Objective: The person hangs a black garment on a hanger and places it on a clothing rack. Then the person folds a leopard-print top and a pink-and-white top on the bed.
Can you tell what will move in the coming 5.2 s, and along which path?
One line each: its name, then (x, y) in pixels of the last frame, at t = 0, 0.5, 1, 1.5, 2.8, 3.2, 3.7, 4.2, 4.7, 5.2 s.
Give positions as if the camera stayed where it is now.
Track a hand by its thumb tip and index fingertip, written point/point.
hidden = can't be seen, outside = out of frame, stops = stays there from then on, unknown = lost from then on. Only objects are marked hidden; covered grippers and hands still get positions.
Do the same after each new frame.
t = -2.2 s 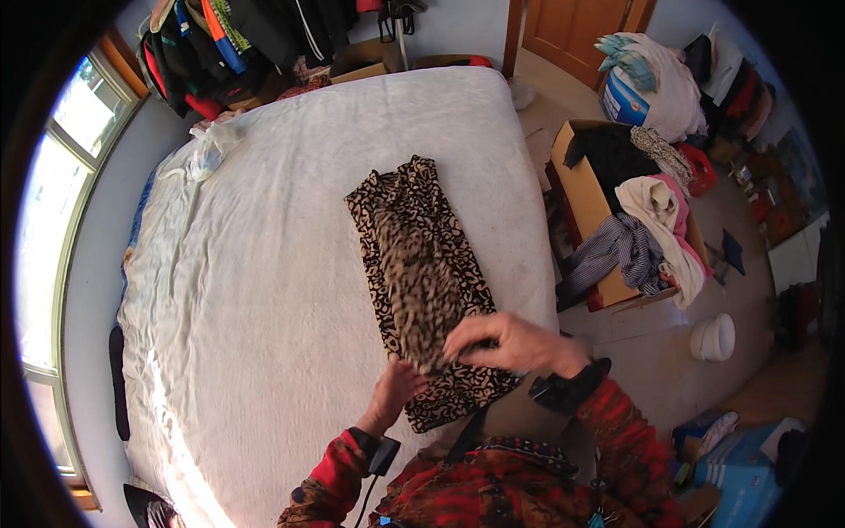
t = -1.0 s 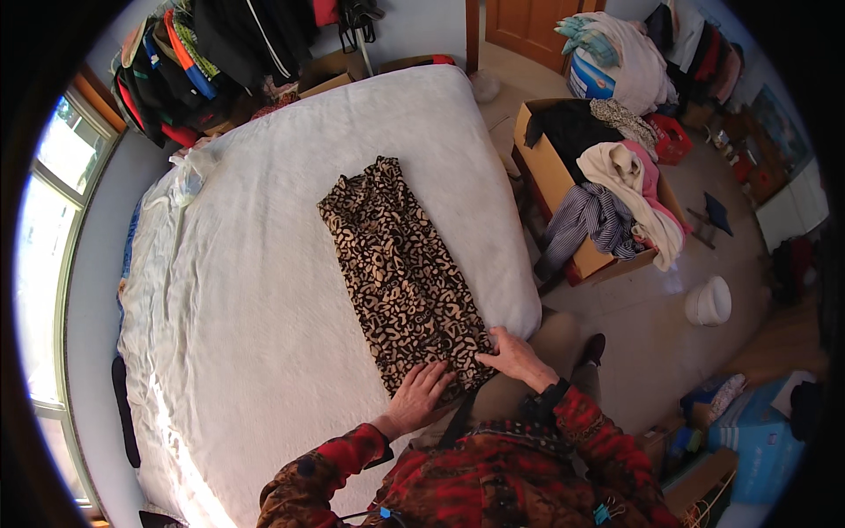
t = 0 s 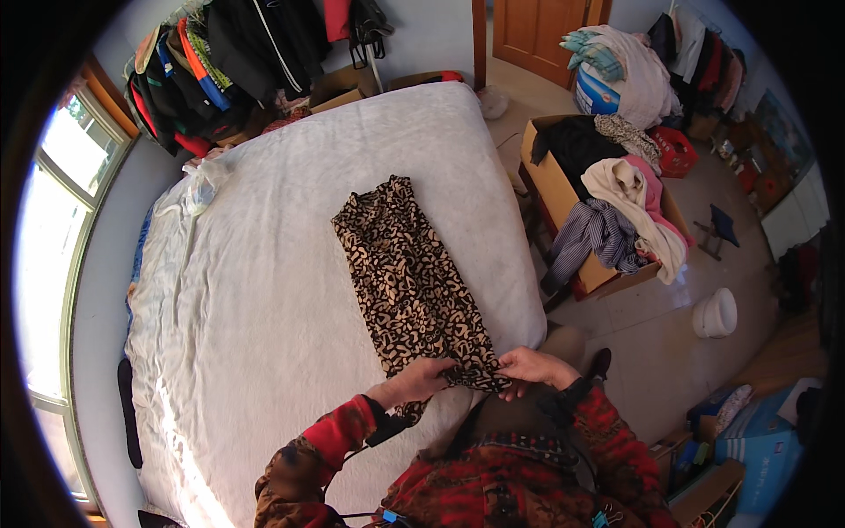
leopard-print top: (411, 288) (401, 262) (395, 252) (399, 256) (399, 278) (400, 273) (284, 289) (270, 350) (279, 345) (279, 345)
pink-and-white top: (638, 203) (638, 203) (638, 203) (638, 203) (638, 203) (638, 203) (638, 203) (638, 203) (638, 203) (679, 195)
left hand: (443, 382)/(460, 366) (380, 245)/(374, 231) (409, 314)/(394, 282) (372, 338)/(371, 316) (349, 290)/(336, 288) (373, 283)/(379, 286) (244, 332)/(244, 317) (245, 364)/(245, 358) (253, 343)/(242, 334) (431, 303)/(431, 292)
right hand: (493, 369)/(493, 378) (473, 286)/(474, 284) (446, 318)/(445, 286) (477, 316)/(464, 299) (459, 279)/(468, 286) (447, 292)/(450, 294) (344, 307)/(338, 292) (482, 296)/(477, 298) (634, 234)/(645, 218) (726, 190)/(719, 186)

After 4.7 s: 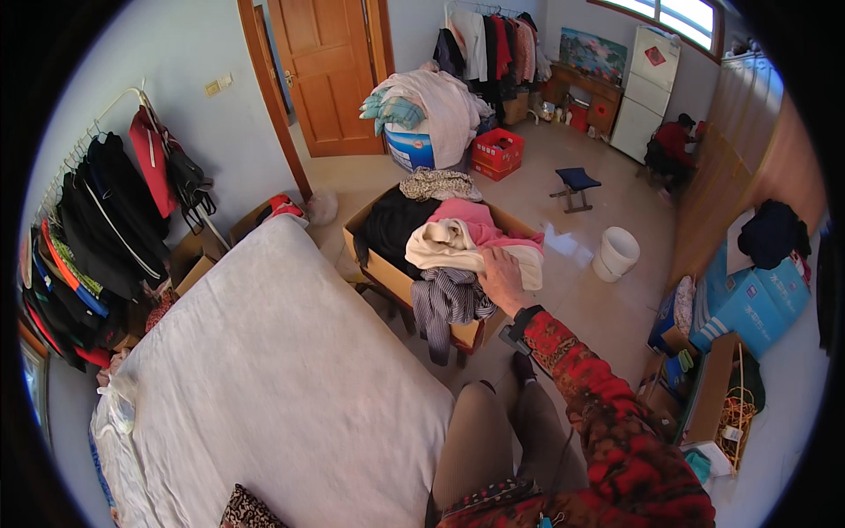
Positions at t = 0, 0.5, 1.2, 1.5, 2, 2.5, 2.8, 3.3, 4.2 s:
pink-and-white top: (469, 240) (489, 222) (502, 291) (500, 318) (468, 376) (352, 391) (310, 409) (309, 403) (361, 457)
left hand: outside/(223, 524) (341, 437)/(336, 428) (487, 327)/(495, 326) (488, 385)/(493, 357) (426, 475)/(424, 418) (118, 450)/(122, 415) (58, 423)/(62, 396) (104, 391)/(116, 383) (437, 459)/(428, 453)
right hand: (480, 271)/(481, 251) (531, 185)/(524, 185) (596, 518)/(562, 514) (541, 383)/(537, 359) (513, 364)/(515, 347) (537, 282)/(534, 277) (512, 283)/(499, 283) (544, 305)/(536, 295) (474, 510)/(466, 511)

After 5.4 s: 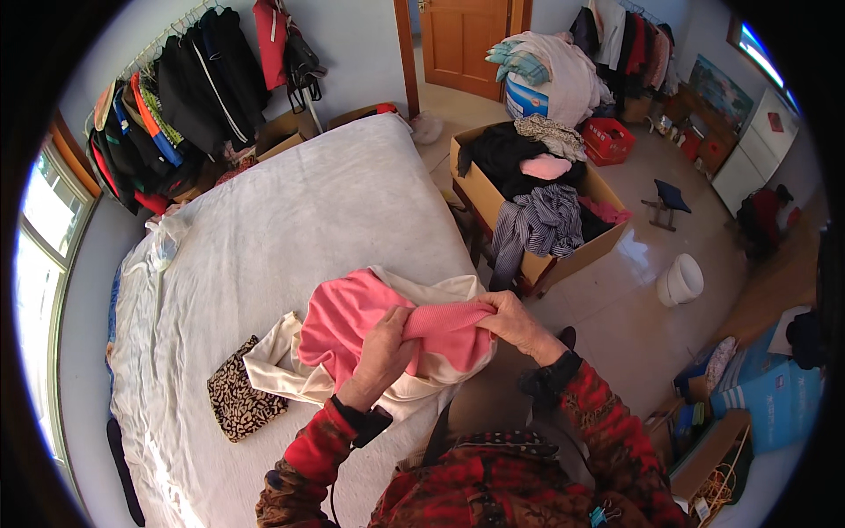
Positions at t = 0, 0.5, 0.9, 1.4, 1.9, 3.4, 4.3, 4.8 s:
pink-and-white top: (383, 337) (392, 341) (385, 338) (385, 348) (392, 355) (411, 362) stops
left hand: (416, 334)/(416, 311) (371, 307)/(381, 295) (403, 349)/(400, 329) (404, 362)/(396, 348) (409, 377)/(408, 360) (402, 341)/(421, 338) (389, 322)/(414, 328) (418, 356)/(424, 340)
right hand: (468, 316)/(458, 313) (436, 319)/(428, 307) (444, 305)/(430, 296) (436, 343)/(425, 338) (433, 343)/(428, 338) (444, 347)/(442, 336) (432, 350)/(444, 292) (453, 326)/(448, 325)

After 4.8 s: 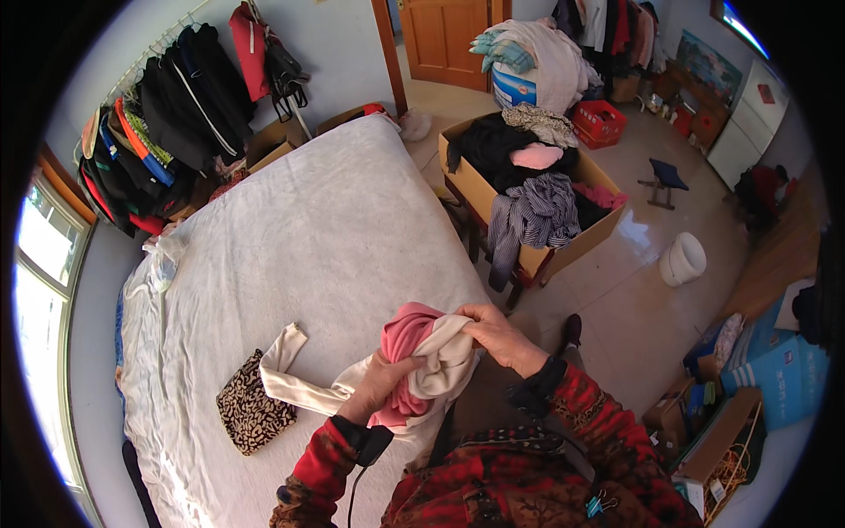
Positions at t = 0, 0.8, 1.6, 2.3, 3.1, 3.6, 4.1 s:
pink-and-white top: (416, 363) (417, 363) (406, 352) (375, 339) stops
left hand: (420, 359)/(425, 343) (420, 348)/(436, 344) (372, 330)/(375, 330) (460, 330)/(446, 304) (442, 321)/(448, 321) (449, 331)/(443, 309) (433, 323)/(441, 307)
right hand: (453, 326)/(449, 326) (454, 365)/(450, 358) (505, 276)/(494, 267) (482, 297)/(496, 293) (484, 297)/(469, 305) (461, 303)/(465, 308) (463, 331)/(467, 315)

